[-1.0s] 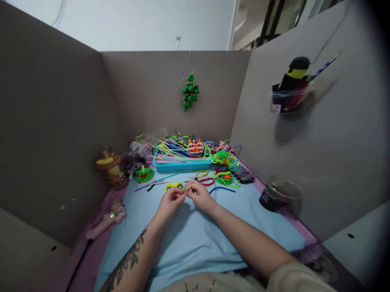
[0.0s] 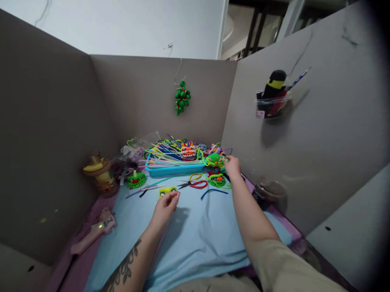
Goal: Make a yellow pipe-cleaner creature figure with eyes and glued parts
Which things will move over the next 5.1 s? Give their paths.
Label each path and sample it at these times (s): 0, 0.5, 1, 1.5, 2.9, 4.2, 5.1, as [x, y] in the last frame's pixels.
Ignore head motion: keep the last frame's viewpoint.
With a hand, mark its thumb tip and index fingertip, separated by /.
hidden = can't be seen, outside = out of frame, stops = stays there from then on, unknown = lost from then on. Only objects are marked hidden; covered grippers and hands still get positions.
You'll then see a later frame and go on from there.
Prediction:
pink pipe cleaner: [176, 194] [178, 196] [180, 198] [180, 198] [170, 220] [179, 198] [176, 195]

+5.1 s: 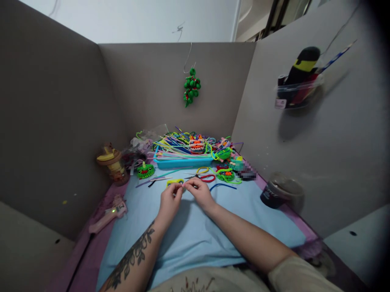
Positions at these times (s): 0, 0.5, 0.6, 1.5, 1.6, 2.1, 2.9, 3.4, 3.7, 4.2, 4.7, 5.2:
pink pipe cleaner: [183, 187] [183, 188] [183, 187] [177, 203] [177, 201] [182, 189] [173, 216] [171, 217] [171, 213] [183, 189] stops
right hand: [186, 185]/[185, 186] [184, 186]/[187, 188] [184, 185]/[186, 188] [185, 191]/[180, 189] [186, 191]/[180, 189] [184, 188]/[184, 189] [187, 190]/[183, 190] [187, 192]/[181, 191] [186, 189]/[185, 191] stops

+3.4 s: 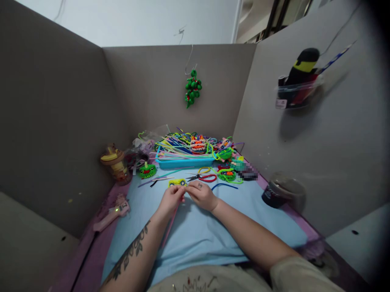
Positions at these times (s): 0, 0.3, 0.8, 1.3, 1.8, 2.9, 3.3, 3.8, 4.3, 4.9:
pink pipe cleaner: [173, 216] [173, 212] [185, 188] [185, 188] [186, 187] [175, 219] [173, 222] [184, 189] [187, 188] [186, 191]

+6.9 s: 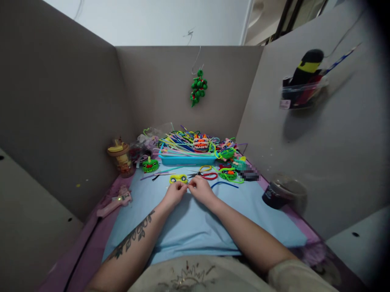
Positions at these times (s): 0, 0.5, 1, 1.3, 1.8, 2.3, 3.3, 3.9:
pink pipe cleaner: [187, 186] [186, 185] [186, 185] [186, 184] [185, 183] [186, 184] [188, 188] [175, 206]

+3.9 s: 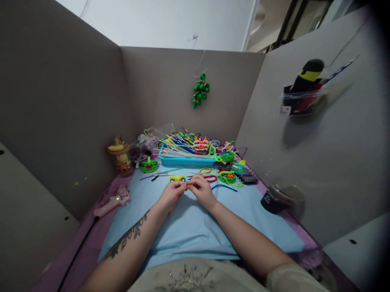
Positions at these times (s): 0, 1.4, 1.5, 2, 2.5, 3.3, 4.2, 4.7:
pink pipe cleaner: [174, 208] [186, 186] [186, 185] [179, 200] [173, 205] [184, 186] [186, 185] [184, 187]

